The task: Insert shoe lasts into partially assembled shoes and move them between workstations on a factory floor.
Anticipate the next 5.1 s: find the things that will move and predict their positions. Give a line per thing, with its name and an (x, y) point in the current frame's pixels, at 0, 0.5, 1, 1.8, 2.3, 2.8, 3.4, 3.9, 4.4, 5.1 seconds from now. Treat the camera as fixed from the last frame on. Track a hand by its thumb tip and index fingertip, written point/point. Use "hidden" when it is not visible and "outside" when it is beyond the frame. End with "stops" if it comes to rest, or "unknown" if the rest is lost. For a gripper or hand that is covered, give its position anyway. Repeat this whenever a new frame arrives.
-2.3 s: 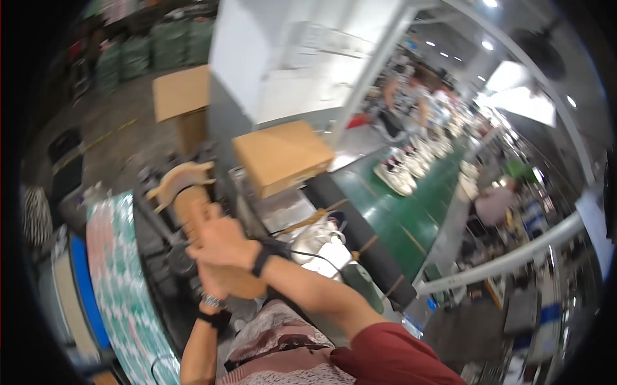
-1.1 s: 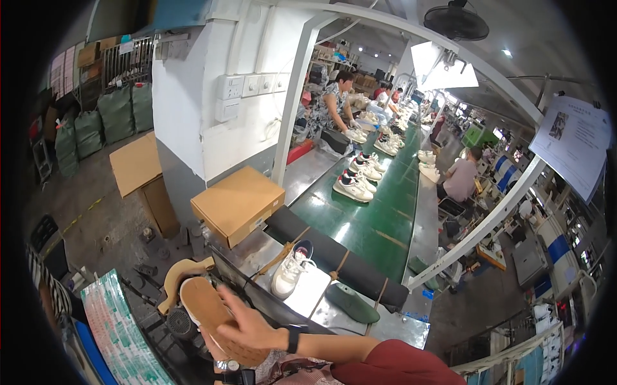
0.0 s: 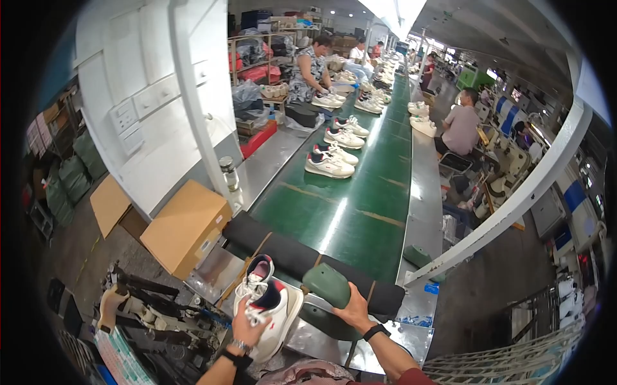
white sneaker: (275, 318) (270, 307) (299, 238) (311, 186) stops
white sneaker: (252, 284) (244, 296) (274, 255) (306, 203) stops
green shoe last: (327, 286) (334, 307) (337, 316) (342, 343) outside outside hidden hidden hidden hidden
green shoe last: (328, 322) (328, 322) (335, 332) (325, 332) outside outside hidden hidden hidden hidden
left hand: (269, 321)/(250, 299) (270, 307)/(264, 293) (282, 229)/(274, 227) (313, 331)/(313, 327) outside outside outside outside outside outside
right hand: (330, 309)/(345, 284) (320, 312)/(327, 299) (311, 337)/(306, 315) (319, 344)/(333, 357) outside unknown

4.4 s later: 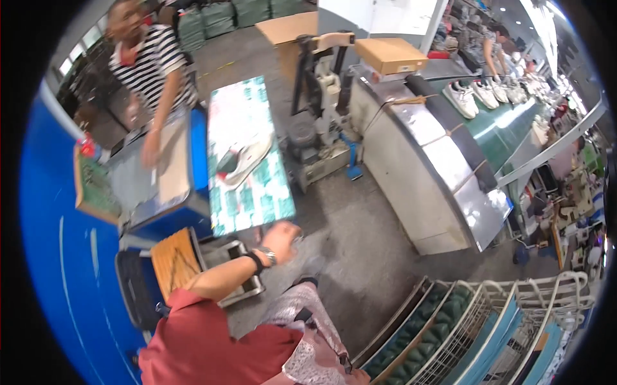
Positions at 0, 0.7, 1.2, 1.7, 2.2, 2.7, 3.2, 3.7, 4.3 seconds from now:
white sneaker: (245, 162) (283, 169) (379, 111) (350, 75) (350, 78) (350, 79) (349, 110) (321, 167) (381, 102)
green shoe last: (228, 163) (269, 169) (354, 84) hidden hidden hidden (344, 61) (355, 61) (436, 116)
left hand: (290, 248)/(290, 230) (273, 188)/(263, 169) (363, 128)/(369, 104) (349, 102)/(334, 75) (347, 112)/(342, 102) (347, 93)/(362, 94) (338, 116)/(340, 118) (318, 180)/(301, 177) (380, 108)/(358, 99)
right hand: (357, 369)/(358, 368) (389, 260)/(390, 263) (387, 111)/(377, 106) (350, 71)/(353, 53) (353, 75)/(348, 50) (348, 78)/(356, 56) (371, 85)/(366, 91) (356, 68)/(338, 72) (427, 127)/(430, 125)

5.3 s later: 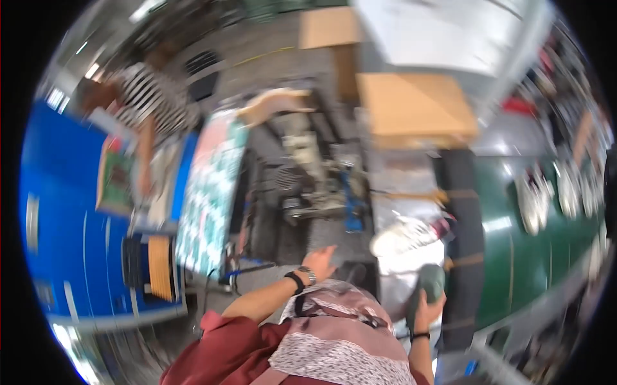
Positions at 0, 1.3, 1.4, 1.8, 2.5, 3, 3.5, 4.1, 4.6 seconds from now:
white sneaker: hidden (154, 183) (154, 183) (175, 198) (278, 259) (275, 204) (280, 177) (285, 180) (280, 187)
green shoe last: hidden (118, 204) (118, 204) hidden hidden (285, 170) hidden hidden hidden
left hand: (331, 267)/(329, 247) (250, 256)/(248, 243) (249, 254)/(247, 239) (208, 235)/(207, 211) (263, 262)/(273, 243) (297, 226)/(286, 185) (266, 182)/(278, 171) (285, 189)/(281, 175) (275, 200)/(283, 185)
right hand: (422, 291)/(437, 286) (374, 302)/(384, 297) (370, 305)/(380, 301) (340, 310)/(358, 306) (340, 268)/(335, 264) (304, 200)/(329, 160) (256, 175)/(270, 127) (265, 176)/(284, 128) (259, 185)/(272, 141)

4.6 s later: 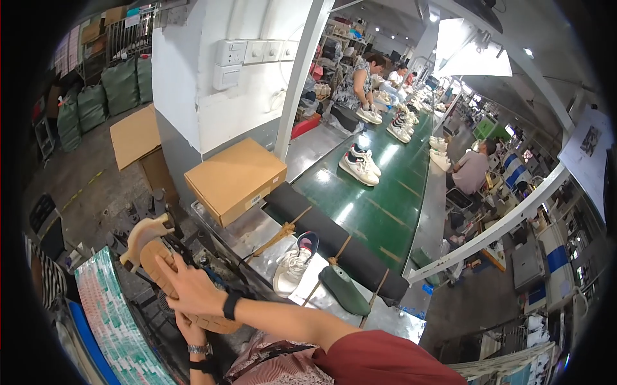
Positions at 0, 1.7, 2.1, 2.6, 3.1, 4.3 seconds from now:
white sneaker: (295, 264) (295, 264) (295, 264) (278, 275) (346, 211) hidden
green shoe last: (344, 291) (344, 291) (344, 291) (339, 289) (344, 314) outside
white sneaker: (188, 287) (232, 351) (338, 262) (323, 261) (377, 180) hidden
green shoe last: hidden (227, 277) (365, 266) (359, 296) (349, 307) outside
left hand: (189, 304)/(183, 290) (228, 358)/(217, 349) (311, 274)/(303, 254) (305, 268)/(290, 262) (342, 210)/(338, 201) outside
right hand: (173, 294)/(163, 250) (249, 306)/(242, 267) (357, 287)/(372, 271) (328, 292)/(347, 277) (330, 320)/(332, 299) outside

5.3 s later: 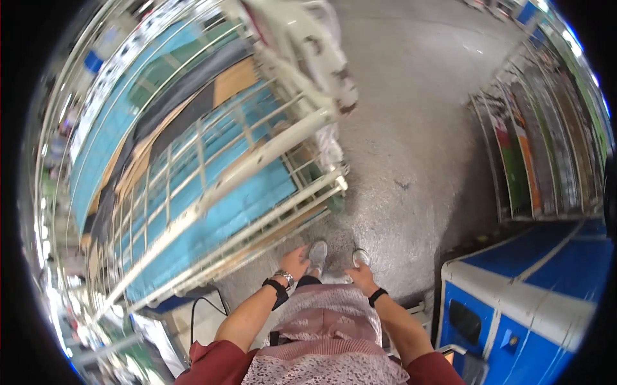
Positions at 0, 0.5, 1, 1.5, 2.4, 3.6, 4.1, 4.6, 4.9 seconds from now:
left hand: (306, 259)/(301, 244) (292, 368)/(286, 367) (309, 372)/(306, 372) (364, 374)/(364, 374) outside outside outside outside outside
right hand: (343, 268)/(352, 257) (337, 209)/(341, 180) (328, 213)/(336, 198) (326, 204)/(322, 184) (240, 315)/(240, 306) outside outside outside outside

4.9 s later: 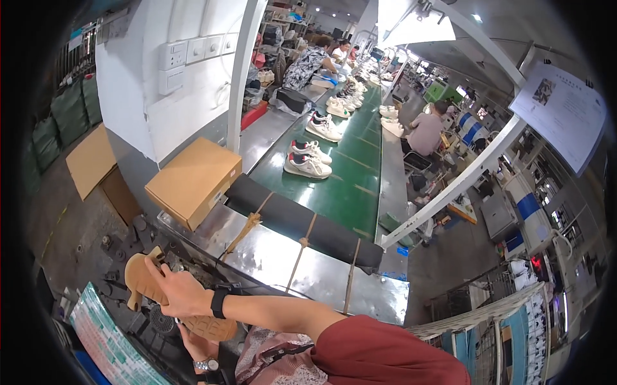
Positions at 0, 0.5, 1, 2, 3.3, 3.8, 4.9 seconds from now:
white sneaker: (178, 298) (189, 304) (230, 369) (263, 238) stops
green shoe last: hidden hidden (175, 308) (338, 282) (336, 281) (337, 282) (347, 282)
left hand: (177, 320)/(193, 305) (176, 314)/(189, 297) outside/(215, 383) (256, 295)/(242, 280) (253, 335)/(245, 332) (242, 342)/(237, 343) (262, 340)/(254, 342)
right hand: (170, 304)/(153, 253) (182, 314)/(167, 260) (176, 286)/(161, 307) (332, 287)/(341, 278) (329, 272)/(331, 260) (329, 271)/(331, 261) (340, 261)/(343, 254)

